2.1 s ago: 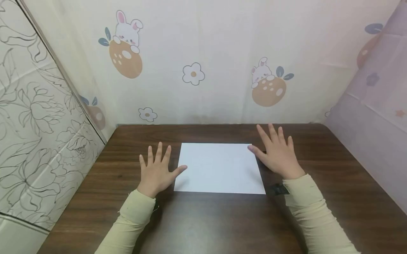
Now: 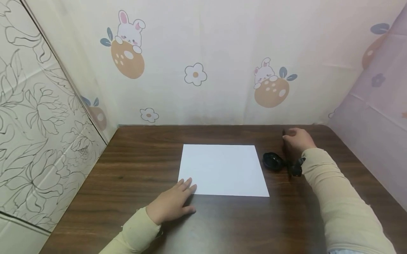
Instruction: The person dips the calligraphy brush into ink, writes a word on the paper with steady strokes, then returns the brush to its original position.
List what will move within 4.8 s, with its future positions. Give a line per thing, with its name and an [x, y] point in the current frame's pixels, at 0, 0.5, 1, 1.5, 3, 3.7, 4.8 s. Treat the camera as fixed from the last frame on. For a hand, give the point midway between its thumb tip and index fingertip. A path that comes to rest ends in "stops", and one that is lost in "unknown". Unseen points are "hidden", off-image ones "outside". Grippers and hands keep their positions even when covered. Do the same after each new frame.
dark calligraphy brush: [287, 153] [286, 153] [287, 152] [287, 152] [298, 123] [300, 125] [300, 127]
right hand: [295, 133] [295, 141] [295, 145] [295, 145] [305, 115] [308, 122] [309, 124]

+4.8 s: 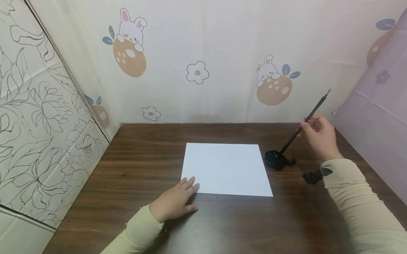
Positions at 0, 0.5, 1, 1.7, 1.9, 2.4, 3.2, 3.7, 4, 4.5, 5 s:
dark calligraphy brush: [303, 125] [304, 114] [278, 105] [236, 105] [227, 107] [212, 114] [198, 123] [192, 126] [192, 128] [191, 130] [191, 132]
right hand: [312, 122] [311, 112] [283, 102] [241, 103] [232, 105] [215, 113] [202, 123] [196, 125] [196, 127] [195, 130] [195, 131]

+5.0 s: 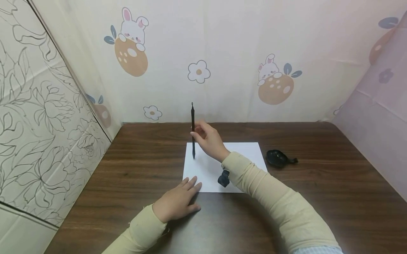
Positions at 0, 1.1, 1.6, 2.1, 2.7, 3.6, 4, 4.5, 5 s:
dark calligraphy brush: [193, 131] [192, 135] [192, 136] [197, 127] [198, 128] [203, 131] [205, 132] stops
right hand: [197, 131] [196, 135] [197, 136] [202, 126] [202, 127] [206, 130] [209, 132] [210, 134] [212, 131]

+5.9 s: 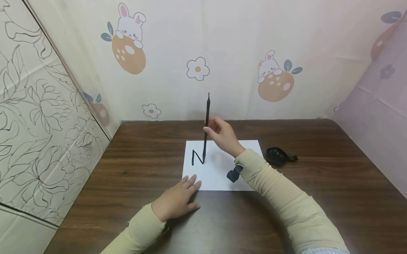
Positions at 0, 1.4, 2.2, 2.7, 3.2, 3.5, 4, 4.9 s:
dark calligraphy brush: [207, 127] [206, 123] [208, 120] [213, 118] [212, 122] [211, 124] [212, 125] [214, 129]
right hand: [211, 127] [211, 120] [213, 119] [217, 117] [216, 123] [215, 125] [216, 126] [217, 130]

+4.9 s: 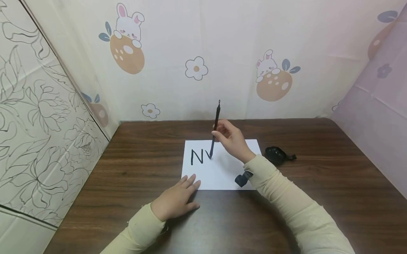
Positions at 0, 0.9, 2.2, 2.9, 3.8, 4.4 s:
dark calligraphy brush: [215, 129] [218, 128] [219, 126] [221, 123] [221, 120] [224, 120]
right hand: [218, 130] [222, 129] [224, 126] [225, 122] stops

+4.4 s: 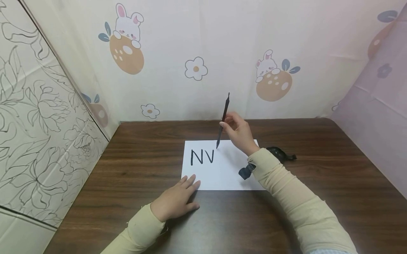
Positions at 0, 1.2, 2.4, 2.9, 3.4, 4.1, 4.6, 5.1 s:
dark calligraphy brush: [223, 121] [222, 126] [222, 131] [230, 122] [232, 121] [231, 122] [232, 124] [231, 126]
right hand: [227, 121] [225, 127] [226, 132] [234, 124] [236, 122] [235, 124] [236, 125] [235, 127]

